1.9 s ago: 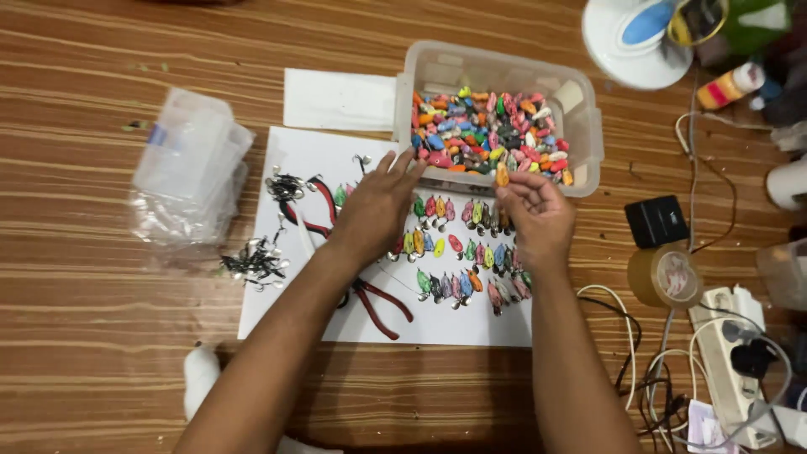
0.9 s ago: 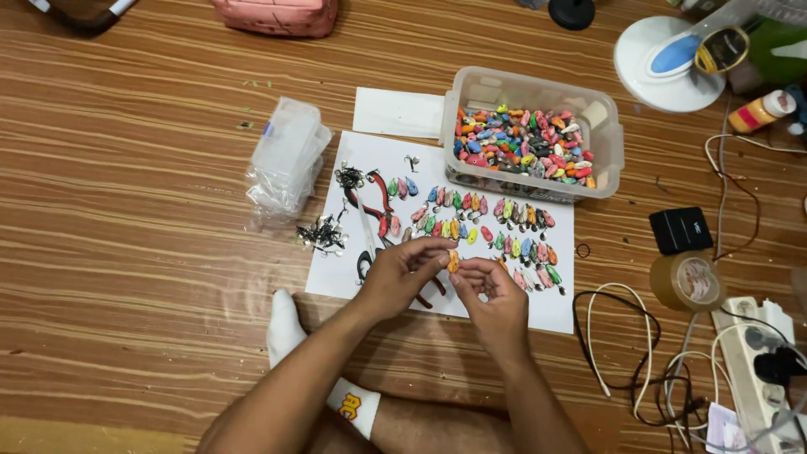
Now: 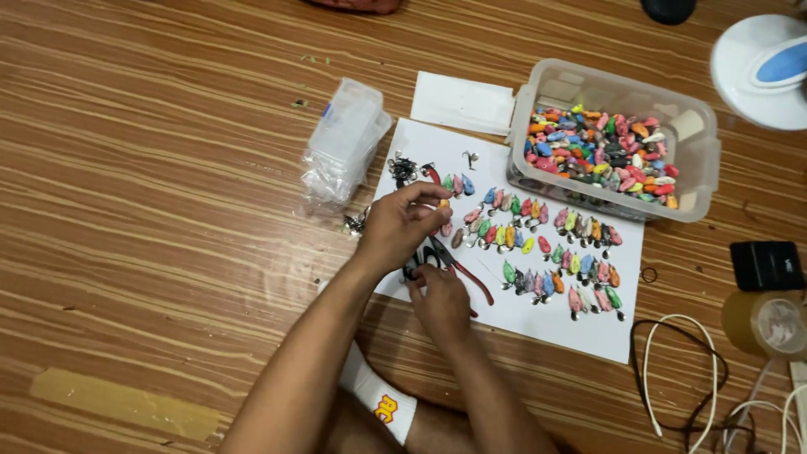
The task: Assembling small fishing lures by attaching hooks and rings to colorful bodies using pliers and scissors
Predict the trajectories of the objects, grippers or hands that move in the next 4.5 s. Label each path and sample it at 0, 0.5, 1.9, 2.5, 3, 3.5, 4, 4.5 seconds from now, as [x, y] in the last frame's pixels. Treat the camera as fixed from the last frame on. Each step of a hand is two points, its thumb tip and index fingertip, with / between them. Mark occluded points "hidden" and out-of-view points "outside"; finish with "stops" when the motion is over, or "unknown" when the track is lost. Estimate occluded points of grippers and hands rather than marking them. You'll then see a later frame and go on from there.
orange lure body: [444, 204] [432, 211] hidden hidden hidden hidden [475, 224] [476, 219]
black-handled scissors: [421, 256] [420, 261] [422, 257] [430, 242] [419, 243] [461, 243] [547, 287] [510, 302]
left hand: [451, 217]/[449, 195] [439, 225]/[442, 210] [438, 219]/[443, 202] [415, 248]/[436, 234] [410, 247]/[425, 243] [448, 261]/[471, 240] [464, 237]/[460, 233] [472, 229]/[482, 209]
right hand: [415, 287]/[416, 276] [424, 284]/[424, 275] [428, 284]/[428, 285] [445, 270]/[442, 268] [452, 280]/[449, 276] [464, 270]/[459, 266] [541, 312]/[527, 326] [511, 355]/[499, 364]

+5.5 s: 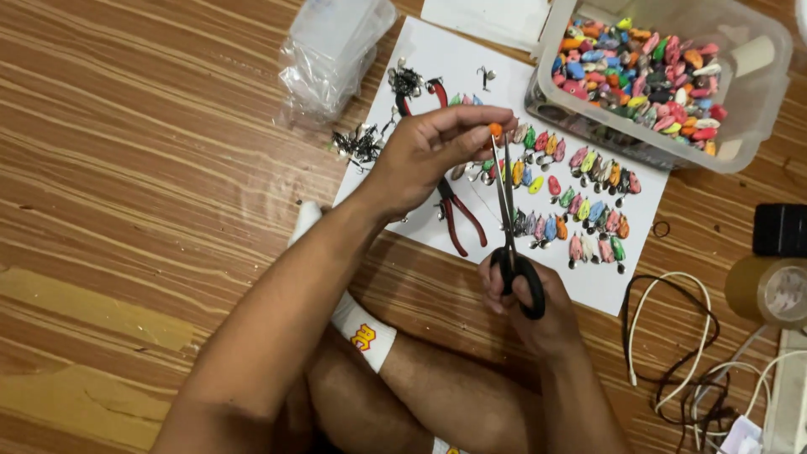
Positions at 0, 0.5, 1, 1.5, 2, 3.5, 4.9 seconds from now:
orange lure body: [496, 130] [493, 132] [491, 141] [488, 153] [485, 149] [506, 203] [510, 176]
black-handled scissors: [509, 237] [513, 239] [517, 244] [523, 252] [525, 249] [522, 225] [554, 227]
left hand: [485, 133]/[504, 111] [485, 139]/[505, 117] [484, 145]/[505, 128] [480, 155]/[490, 141] [479, 146]/[489, 133] [507, 194]/[510, 172] [514, 196]/[517, 158]
right hand: [517, 280]/[493, 293] [520, 283]/[502, 291] [532, 286]/[507, 302] [547, 298]/[518, 313] [542, 293]/[523, 305] [508, 257]/[549, 264] [540, 258]/[546, 270]

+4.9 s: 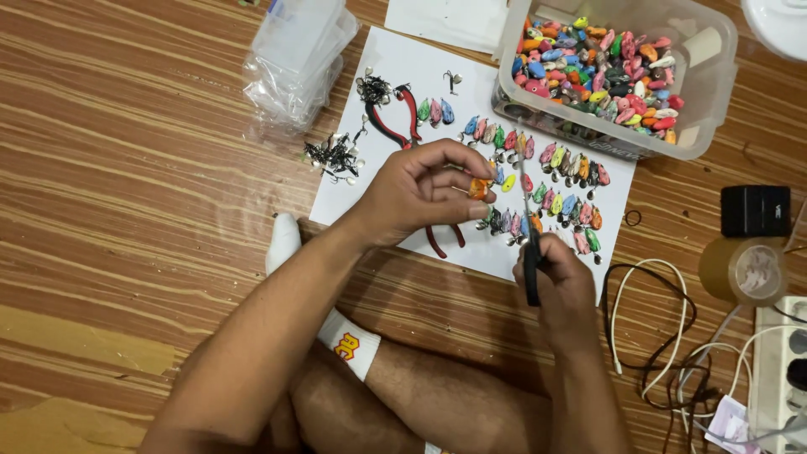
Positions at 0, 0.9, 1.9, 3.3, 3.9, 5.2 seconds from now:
orange lure body: [478, 189] [484, 167] [474, 148] hidden [444, 120] [424, 159]
black-handled scissors: [530, 233] [482, 233] [504, 249] [418, 231] stops
left hand: [483, 209]/[483, 172] [488, 183]/[489, 143] [462, 149]/[479, 133] [450, 122]/[442, 94] [454, 135]/[449, 107] [434, 172]/[444, 159]
right hand: [517, 267]/[523, 277] [480, 263]/[493, 265] [518, 302]/[494, 302] [414, 254]/[442, 251] [458, 201]/[464, 191] [433, 229]/[443, 220]

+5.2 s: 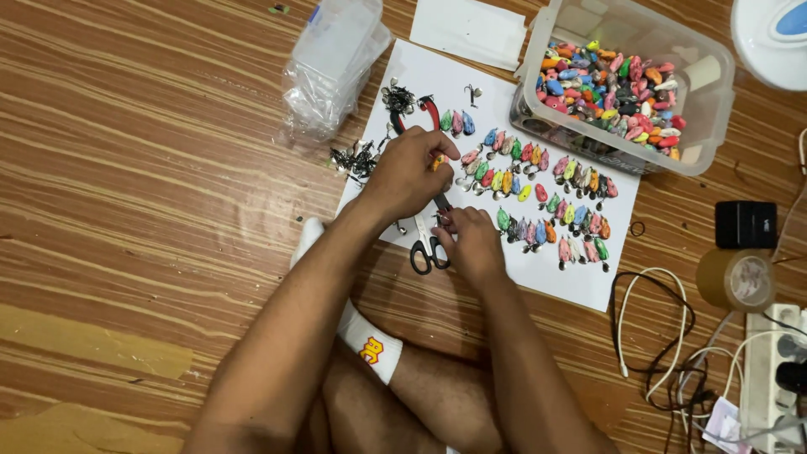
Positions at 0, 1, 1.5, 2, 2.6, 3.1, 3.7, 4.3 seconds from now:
orange lure body: [436, 161] [453, 172] [456, 166] [460, 159] [464, 160] hidden hidden hidden
small metal hook with spinner: [443, 221] [491, 187] [498, 173] [505, 166] [504, 168] [496, 160] [493, 200] hidden
thin wire needle: hidden [490, 181] [502, 169] [507, 166] hidden hidden hidden hidden
left hand: [446, 174]/[455, 163] [483, 182]/[489, 177] [492, 170]/[501, 160] [496, 168]/[504, 157] [499, 171]/[505, 156] [484, 162]/[495, 147] [483, 180]/[494, 170] [468, 223]/[474, 209]
right hand: [437, 232]/[447, 223] [489, 204]/[493, 197] [494, 192]/[500, 188] [500, 192]/[504, 188] [620, 184]/[621, 175] [518, 229]/[513, 210] [527, 206]/[529, 194] [506, 268]/[505, 259]

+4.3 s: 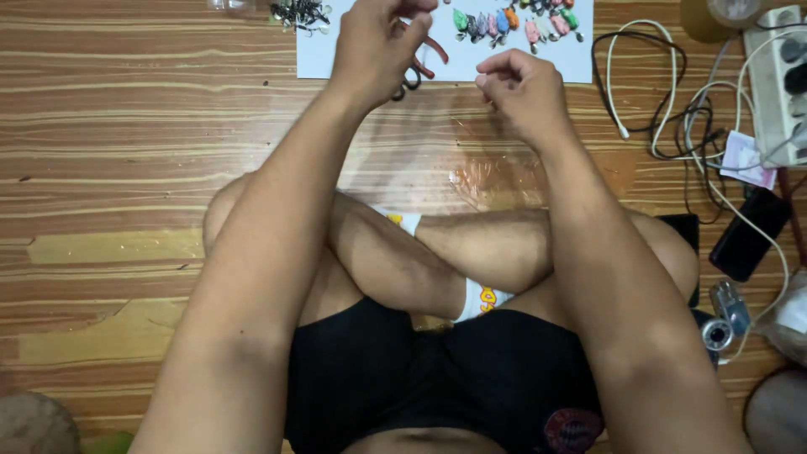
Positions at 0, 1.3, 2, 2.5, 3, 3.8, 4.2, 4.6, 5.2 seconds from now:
small metal hook with spinner: hidden [437, 7] outside outside outside outside outside outside outside
left hand: [425, 24]/[428, 6] outside outside outside outside outside [453, 3]/outside outside outside
right hand: [484, 84]/[480, 74] outside outside outside outside outside outside outside outside

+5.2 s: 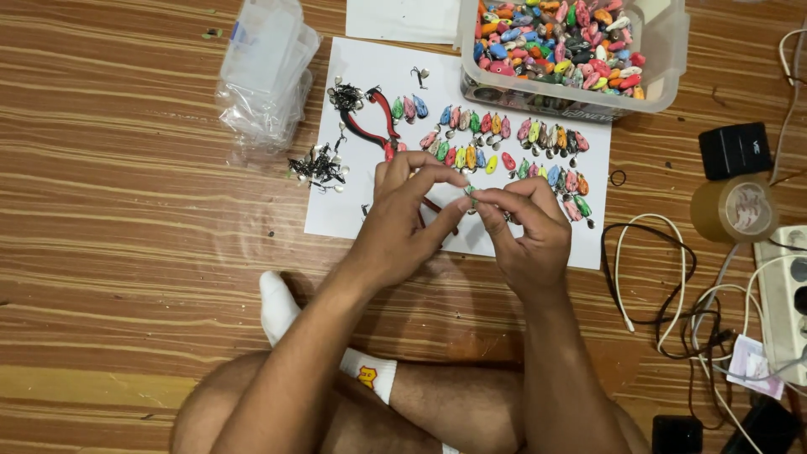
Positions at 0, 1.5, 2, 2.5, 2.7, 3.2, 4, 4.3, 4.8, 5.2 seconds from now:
orange lure body: hidden [437, 178] [433, 178] [451, 197] [455, 198] [457, 198] [461, 200] [463, 201] [461, 198] [449, 189]
small metal hook with spinner: [472, 204] [469, 224] [467, 226] [466, 216] [464, 217] [463, 217] [464, 219] [467, 218] [468, 213] [452, 210]
left hand: [467, 205]/[465, 185] [425, 178]/[438, 156] [412, 172]/[433, 152] [431, 189]/[456, 171] [436, 193]/[459, 175] [438, 193]/[458, 178] [441, 193]/[462, 179] [442, 197]/[461, 182] [445, 190]/[461, 178] [457, 198]/[449, 174]
right hand: [480, 202]/[474, 192] [466, 225]/[470, 212] [465, 227]/[468, 214] [463, 227]/[469, 213] [465, 225]/[469, 212] [464, 226]/[468, 213] [466, 226]/[471, 212] [470, 225]/[474, 212] [469, 218]/[474, 207] [454, 215]/[458, 203]

